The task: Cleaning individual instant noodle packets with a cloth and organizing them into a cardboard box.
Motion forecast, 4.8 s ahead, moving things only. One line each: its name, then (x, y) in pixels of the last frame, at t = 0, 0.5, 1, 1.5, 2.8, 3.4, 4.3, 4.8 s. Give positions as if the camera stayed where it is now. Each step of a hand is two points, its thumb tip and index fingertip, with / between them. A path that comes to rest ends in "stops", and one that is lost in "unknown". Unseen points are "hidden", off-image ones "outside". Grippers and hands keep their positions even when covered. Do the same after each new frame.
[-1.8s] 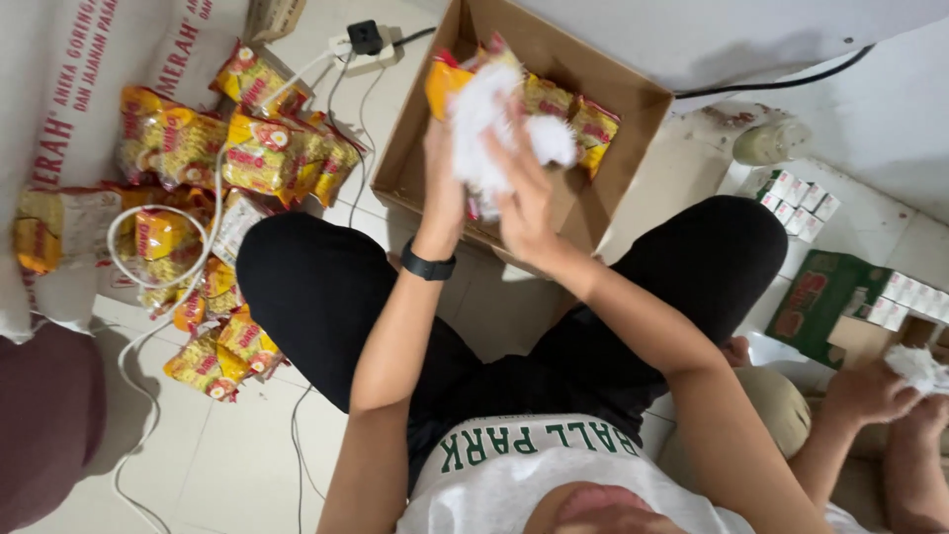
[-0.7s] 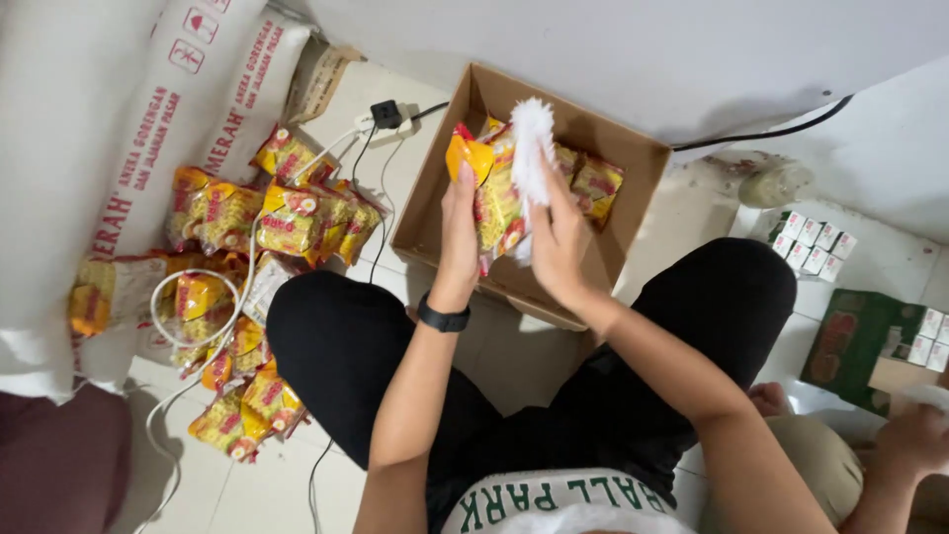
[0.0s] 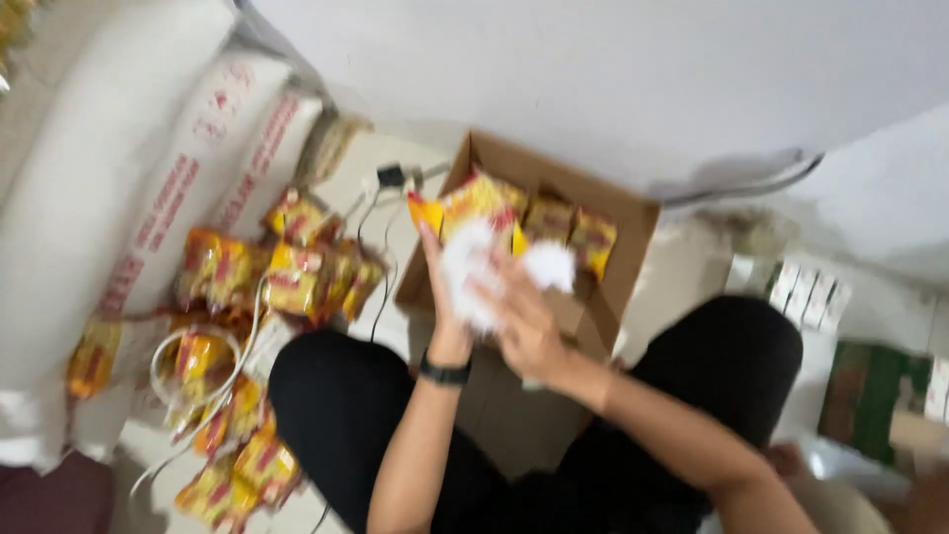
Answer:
yellow instant noodle packet: (469, 220) (476, 221) (470, 223) (472, 246) (466, 248) (456, 222) (455, 240) (474, 225)
fluffy white cloth: (482, 270) (488, 267) (492, 261) (506, 243) (506, 247) (467, 264) (514, 237) (519, 243)
left hand: (419, 213)/(483, 217) (428, 225)/(474, 213) (432, 220)/(470, 211) (435, 219)/(454, 208) (426, 226)/(451, 213) (409, 245)/(469, 226) (404, 249)/(426, 220) (450, 246)/(471, 221)
right hand: (489, 315)/(468, 286) (492, 313)/(474, 275) (504, 287)/(480, 261) (529, 275)/(505, 240) (524, 271)/(505, 237) (482, 308)/(459, 295) (517, 274)/(505, 250) (517, 303)/(497, 284)

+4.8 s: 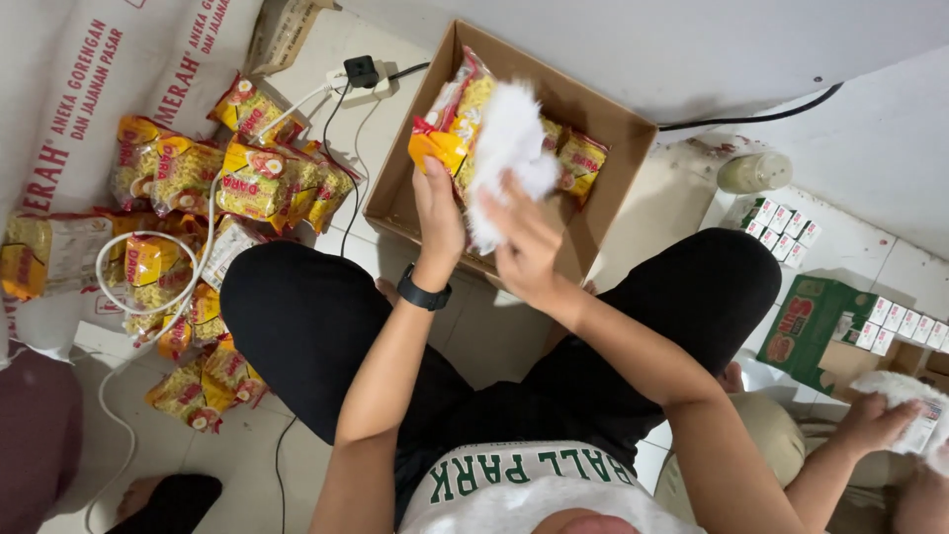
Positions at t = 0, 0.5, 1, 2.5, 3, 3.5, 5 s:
yellow instant noodle packet: (460, 126) (448, 140) (457, 148) (399, 105) (454, 138) (459, 139) (482, 159)
fluffy white cloth: (509, 151) (496, 148) (501, 142) (439, 150) (479, 124) (480, 117) (501, 205)
left hand: (432, 148)/(456, 121) (441, 142)/(455, 118) (449, 157)/(477, 130) (413, 129)/(422, 100) (454, 147)/(442, 111) (457, 152)/(439, 110) (482, 133)/(491, 129)
right hand: (502, 219)/(482, 197) (499, 220)/(476, 203) (509, 211)/(491, 188) (459, 222)/(438, 212) (510, 181)/(511, 138) (515, 170)/(509, 130) (504, 229)/(494, 215)

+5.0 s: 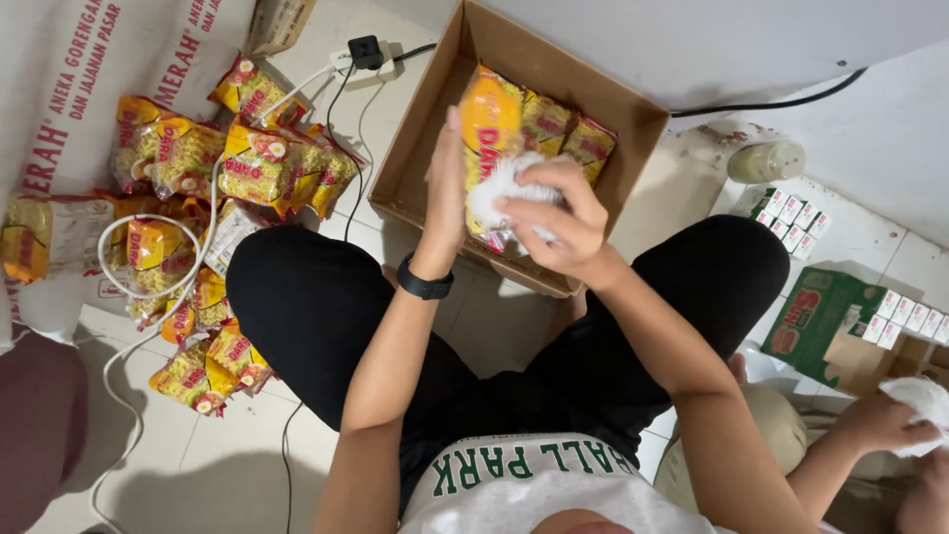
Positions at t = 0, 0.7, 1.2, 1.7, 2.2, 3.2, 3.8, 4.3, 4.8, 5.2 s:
yellow instant noodle packet: (489, 145) (503, 188) (507, 185) (489, 172) (493, 177) (477, 151) (494, 149) (497, 145) stops
fluffy white cloth: (507, 193) (548, 160) (558, 153) (528, 170) (540, 171) (517, 197) (518, 181) (514, 192) (519, 190) (521, 184)
left hand: (491, 118)/(499, 114) (512, 137)/(488, 145) (526, 145)/(487, 141) (476, 117)/(460, 133) (493, 123)/(468, 138) (430, 104)/(442, 127) (455, 109)/(463, 130) (462, 109)/(465, 127) (470, 114)/(465, 134) (477, 117)/(469, 137)
right hand: (510, 217)/(500, 203) (548, 165)/(563, 135) (569, 139)/(569, 125) (522, 190)/(524, 183) (535, 171)/(538, 158) (477, 238)/(482, 247) (524, 204)/(502, 212) (491, 233)/(494, 234) (478, 227)/(485, 225) (503, 225)/(495, 214)

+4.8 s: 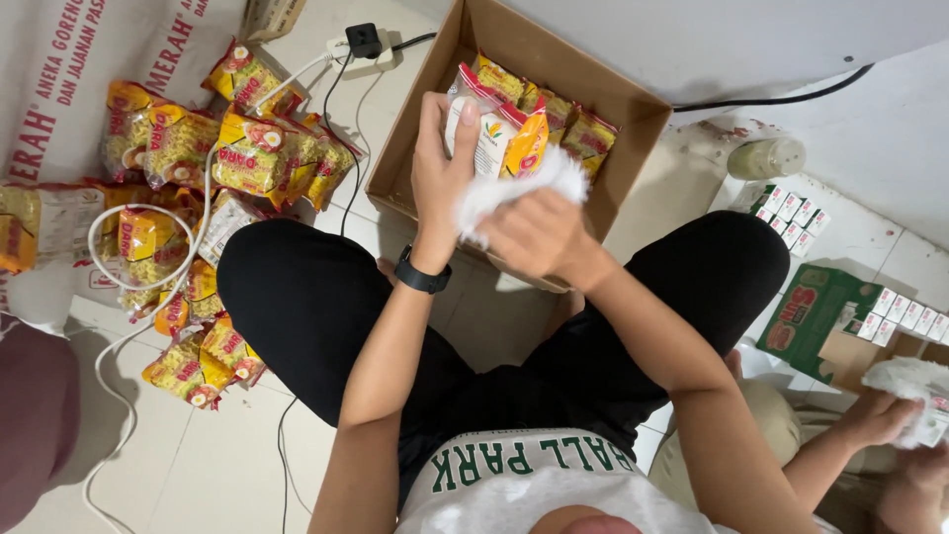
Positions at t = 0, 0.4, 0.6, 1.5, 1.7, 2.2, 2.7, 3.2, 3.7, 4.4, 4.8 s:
yellow instant noodle packet: (500, 144) (502, 145) (504, 169) (500, 167) (504, 171) (503, 172) (496, 140) (476, 143) (473, 139) (469, 129) (468, 124)
fluffy white cloth: (519, 187) (521, 181) (545, 159) (544, 155) (557, 147) (552, 154) (535, 171) (520, 175) (513, 168) (548, 168) (509, 126)
left hand: (469, 109)/(464, 129) (476, 112)/(467, 132) (489, 119)/(476, 137) (496, 121)/(474, 137) (501, 126)/(481, 131) (504, 130)/(485, 128) (469, 109)/(466, 121) (436, 104)/(447, 117) (426, 101)/(439, 122) (500, 103)/(526, 119) (438, 103)/(456, 96)
right hand: (477, 224)/(484, 222) (503, 222)/(494, 211) (541, 175)/(546, 164) (524, 189)/(526, 184) (564, 150)/(560, 152) (553, 169)/(553, 167) (496, 223)/(491, 222) (471, 231)/(479, 224) (503, 211)/(500, 204) (580, 130)/(598, 125) (505, 175)/(525, 129)

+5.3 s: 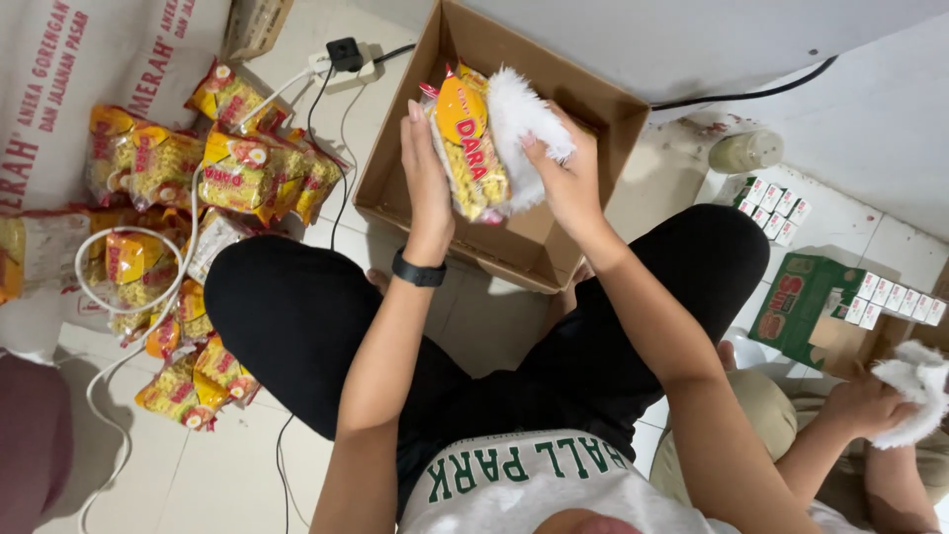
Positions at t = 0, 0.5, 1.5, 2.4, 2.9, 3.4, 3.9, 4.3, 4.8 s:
yellow instant noodle packet: (467, 145) (470, 150) (468, 157) (416, 129) (425, 133) (447, 121) (457, 135) (464, 144) (459, 135)
fluffy white cloth: (525, 133) (511, 133) (521, 138) (506, 171) (484, 159) (523, 145) (497, 146) (501, 154) (478, 177)
left hand: (420, 112)/(426, 109) (424, 114)/(443, 99) (436, 107)/(434, 124) (358, 115)/(378, 127) (371, 115)/(385, 121) (406, 107)/(409, 105) (425, 102)/(426, 113) (442, 110)/(434, 115) (433, 111)/(424, 119)
right hand: (522, 134)/(522, 121) (525, 132)/(507, 110) (511, 151)/(522, 111) (458, 204)/(471, 212) (485, 165)/(483, 152) (494, 174)/(480, 178) (502, 161)/(492, 157) (513, 160)/(502, 165) (480, 184)/(473, 186)

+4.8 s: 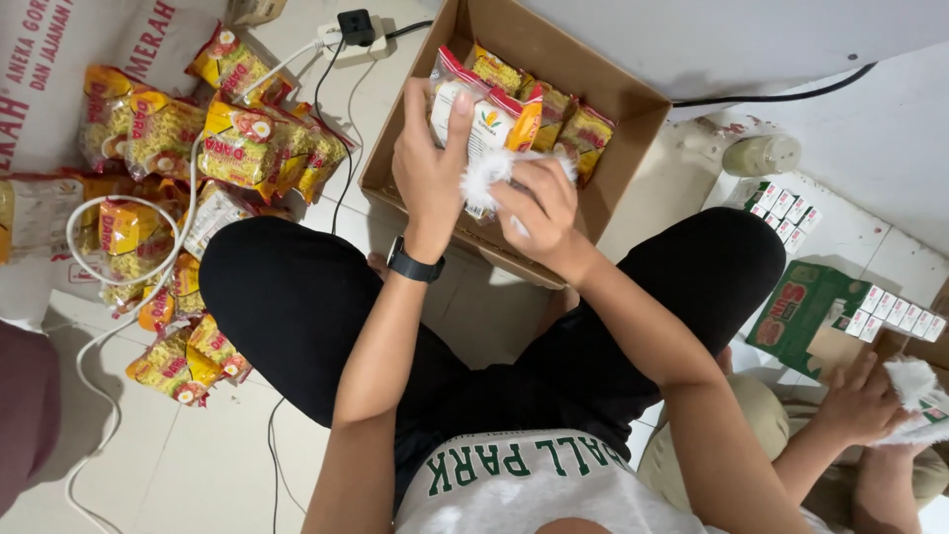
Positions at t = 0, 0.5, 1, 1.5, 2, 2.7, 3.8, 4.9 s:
yellow instant noodle packet: (486, 131) (490, 124) (482, 125) (473, 130) (485, 126) (492, 141) (470, 104) (477, 102)
fluffy white cloth: (501, 175) (492, 180) (481, 205) (483, 207) (491, 188) (513, 177) (545, 174) (533, 138)
left hand: (462, 104)/(448, 111) (468, 103)/(448, 103) (458, 100)/(439, 98) (435, 93)/(433, 104) (450, 99)/(458, 108) (465, 104)/(468, 112) (441, 104)/(453, 80) (487, 128)/(463, 92)
right hand: (503, 182)/(496, 184) (494, 190)/(498, 183) (478, 212)/(482, 211) (480, 219)/(481, 217) (500, 207)/(499, 200) (520, 189)/(519, 186) (563, 145)/(572, 144) (547, 124)/(541, 127)

